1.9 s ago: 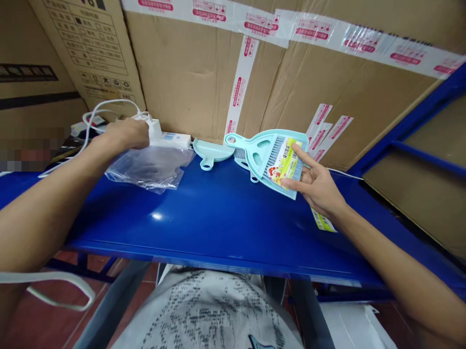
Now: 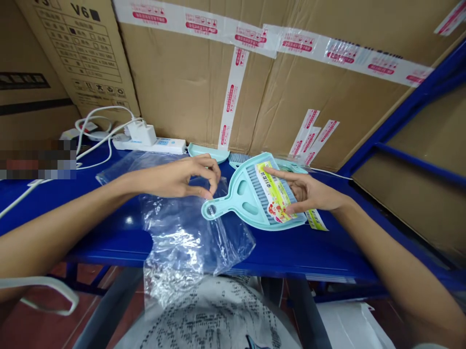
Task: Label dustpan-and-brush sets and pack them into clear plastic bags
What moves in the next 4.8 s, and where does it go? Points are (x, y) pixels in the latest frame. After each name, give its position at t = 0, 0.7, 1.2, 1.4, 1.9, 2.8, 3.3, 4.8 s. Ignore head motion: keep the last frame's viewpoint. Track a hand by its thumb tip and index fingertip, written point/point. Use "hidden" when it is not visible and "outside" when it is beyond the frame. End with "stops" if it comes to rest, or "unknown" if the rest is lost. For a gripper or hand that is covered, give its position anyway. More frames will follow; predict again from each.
light blue dustpan-and-brush set: (257, 194) (222, 227) (249, 170) (244, 177) (245, 177) (250, 184) (244, 180) (243, 184)
yellow label card: (275, 192) (243, 221) (266, 174) (262, 179) (264, 181) (267, 188) (265, 186) (265, 191)
clear plastic bag: (191, 238) (191, 250) (227, 171) (226, 175) (230, 178) (239, 184) (244, 182) (254, 188)
left hand: (215, 198)/(213, 198) (231, 205)/(229, 203) (202, 138)/(203, 147) (214, 153)/(222, 155) (217, 166)/(228, 153) (219, 173)/(229, 163) (214, 163)/(225, 161) (213, 161)/(223, 163)
right hand: (289, 214)/(265, 167) (256, 250)/(235, 191) (263, 195)/(272, 153) (263, 202)/(267, 156) (266, 201)/(262, 158) (271, 176)/(268, 169) (277, 173)/(275, 171) (288, 158)/(284, 170)

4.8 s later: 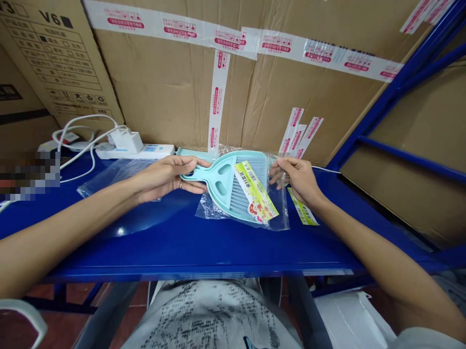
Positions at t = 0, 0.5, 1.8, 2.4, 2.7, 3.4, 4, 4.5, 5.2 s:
light blue dustpan-and-brush set: (233, 185) (231, 175) (232, 179) (233, 181) (233, 184) (234, 184) (235, 186) (233, 179) (278, 153)
yellow label card: (255, 191) (254, 181) (253, 185) (248, 186) (245, 192) (251, 184) (249, 185) (248, 182) (296, 153)
clear plastic bag: (244, 189) (242, 181) (242, 184) (242, 186) (242, 189) (243, 188) (243, 189) (245, 183) (285, 153)
left hand: (201, 164)/(211, 166) (198, 160)/(208, 162) (200, 163)/(210, 164) (200, 164)/(211, 165) (202, 166)/(213, 167) (203, 168)/(213, 168) (205, 168)/(214, 169) (203, 164)/(210, 165) (216, 172)/(219, 169)
right hand: (275, 157)/(273, 168) (266, 173)/(262, 166) (263, 175)/(261, 178) (260, 184)/(250, 175) (255, 197)/(243, 188) (251, 196)/(246, 177) (250, 195)/(249, 171) (271, 164)/(273, 157) (299, 145)/(302, 134)

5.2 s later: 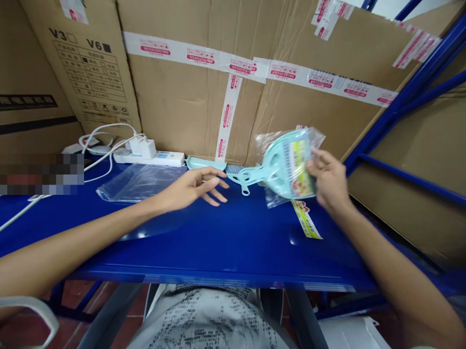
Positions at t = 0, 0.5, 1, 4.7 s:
clear plastic bag: (289, 167) (284, 166) (280, 170) (280, 170)
left hand: (226, 182)/(227, 179) (222, 187)/(222, 183) (219, 190)/(222, 184) (258, 167)/(259, 167)
right hand: (302, 160)/(305, 150) (279, 159)/(276, 161) (287, 175)/(283, 170) unknown

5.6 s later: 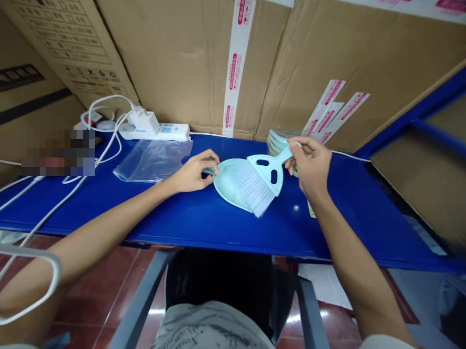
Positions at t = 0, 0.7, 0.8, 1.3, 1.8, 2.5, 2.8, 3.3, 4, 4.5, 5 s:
light blue dustpan: (234, 182) (237, 183) (238, 183) (240, 176) (238, 173) (235, 159) (235, 159) (231, 165) (241, 182) stops
light blue hand brush: (264, 176) (276, 175) (276, 175) (259, 169) (240, 170) (235, 157) (235, 157) (232, 162) (241, 180) stops
yellow label card: (312, 209) (312, 209) (312, 209) (312, 209) (312, 209) (312, 209) (300, 168) (230, 123) (236, 159) stops
left hand: (210, 175)/(217, 176) (214, 175)/(222, 168) (215, 176)/(222, 168) (226, 184)/(226, 159) (225, 174)/(225, 168) (214, 160)/(219, 163) (227, 190)/(236, 180) (225, 188)/(237, 185) (226, 181)/(232, 178) (226, 187)/(228, 156) (224, 187)/(226, 160)
right hand: (289, 140)/(288, 143) (278, 164)/(274, 162) (283, 161)/(279, 159) (252, 179)/(253, 168) (229, 188)/(222, 183) (309, 174)/(317, 179) (304, 190)/(307, 186) (270, 166)/(270, 167) (255, 173)/(250, 169) (254, 197)/(251, 159) (253, 197)/(250, 161)

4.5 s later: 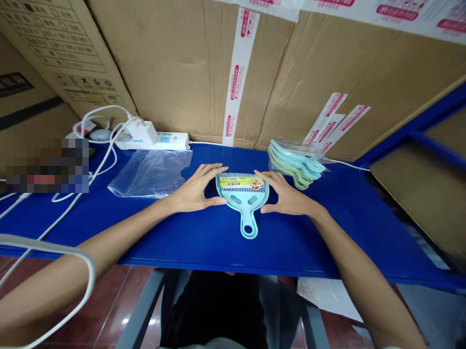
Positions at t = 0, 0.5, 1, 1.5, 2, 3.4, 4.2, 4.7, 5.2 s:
light blue dustpan: (243, 194) (243, 193) (243, 183) (247, 185) (253, 186) (279, 153) (268, 183) (243, 202) (234, 189)
light blue hand brush: (243, 192) (243, 191) (243, 182) (246, 184) (250, 185) (277, 152) (265, 183) (241, 202) (233, 189)
yellow label card: (242, 182) (243, 183) (248, 175) (255, 180) (261, 184) (298, 158) (283, 184) (256, 199) (250, 193)
clear plastic bag: (150, 174) (150, 174) (150, 174) (150, 174) (150, 174) (217, 200) (212, 214) (211, 223) (213, 199)
left hand: (228, 202)/(230, 169) (226, 201)/(228, 173) (227, 184)/(224, 174) (230, 192)/(223, 176) (229, 189)/(226, 175) (225, 205)/(228, 206) (226, 188)/(231, 191) (231, 198)/(236, 200) (210, 162)/(216, 160)
right hand: (257, 212)/(253, 171) (256, 212)/(252, 173) (246, 199)/(260, 170) (266, 177)/(264, 176) (264, 189)/(257, 168) (292, 169)/(297, 140) (283, 190)/(274, 163) (258, 203)/(249, 179) (254, 199)/(248, 172)

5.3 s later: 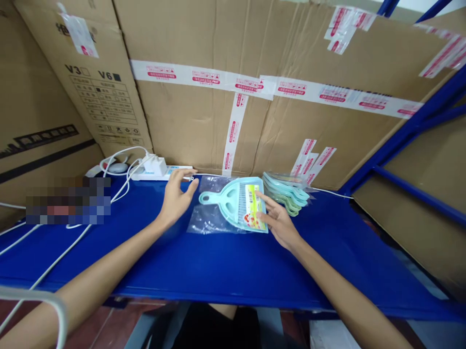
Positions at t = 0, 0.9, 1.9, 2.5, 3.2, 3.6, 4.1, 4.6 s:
light blue dustpan: (240, 204) (247, 202) (247, 206) (241, 208) (241, 206) (237, 205) (232, 209) (234, 209)
yellow label card: (253, 207) (260, 204) (262, 204) (264, 209) (268, 210) (267, 208) (267, 200) (257, 205)
clear plastic bag: (220, 205) (237, 204) (233, 207) (235, 208) (236, 208) (233, 209) stops
left hand: (200, 178)/(198, 173) (216, 200)/(220, 199) (219, 203)/(226, 200) (210, 200)/(217, 195) (209, 198)/(214, 194) (206, 198)/(210, 194) (204, 202)/(208, 196) (205, 203)/(209, 197)
right hand: (257, 213)/(255, 190) (257, 209)/(258, 188) (258, 204)/(256, 195) (259, 206)/(265, 192) (260, 204)/(270, 180) (264, 202)/(273, 190) (265, 204)/(264, 192) (255, 211)/(257, 199)

